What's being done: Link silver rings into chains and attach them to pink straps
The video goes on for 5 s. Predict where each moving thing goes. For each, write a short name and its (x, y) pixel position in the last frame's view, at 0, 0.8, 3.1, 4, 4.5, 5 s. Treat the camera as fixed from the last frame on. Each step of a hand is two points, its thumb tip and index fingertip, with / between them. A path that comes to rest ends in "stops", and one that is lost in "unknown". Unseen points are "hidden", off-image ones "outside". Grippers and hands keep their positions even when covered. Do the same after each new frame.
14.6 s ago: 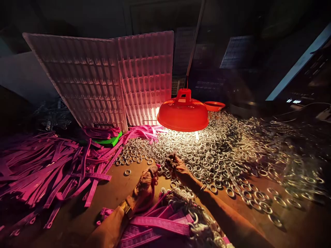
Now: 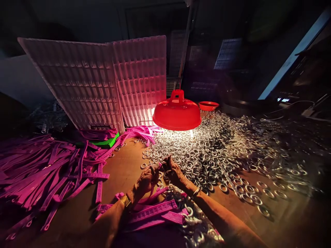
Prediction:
bundle of pink straps with ring chains: (160, 216) (160, 216) (152, 220) (154, 211) (152, 215) (150, 219)
right hand: (163, 164)/(162, 165) (163, 163)/(160, 163) (194, 192)/(189, 182) (174, 153)/(167, 146) (162, 156)/(156, 149) (156, 168)/(148, 161)

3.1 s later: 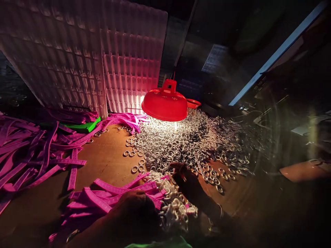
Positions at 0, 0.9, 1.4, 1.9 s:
bundle of pink straps with ring chains: (132, 202) (134, 194) (132, 197) (129, 201)
left hand: (153, 200)/(148, 207) (152, 186)/(138, 194) unknown
right hand: (173, 176)/(169, 168) (158, 143)/(151, 136) (146, 144)/(141, 137) (139, 155)/(131, 149)

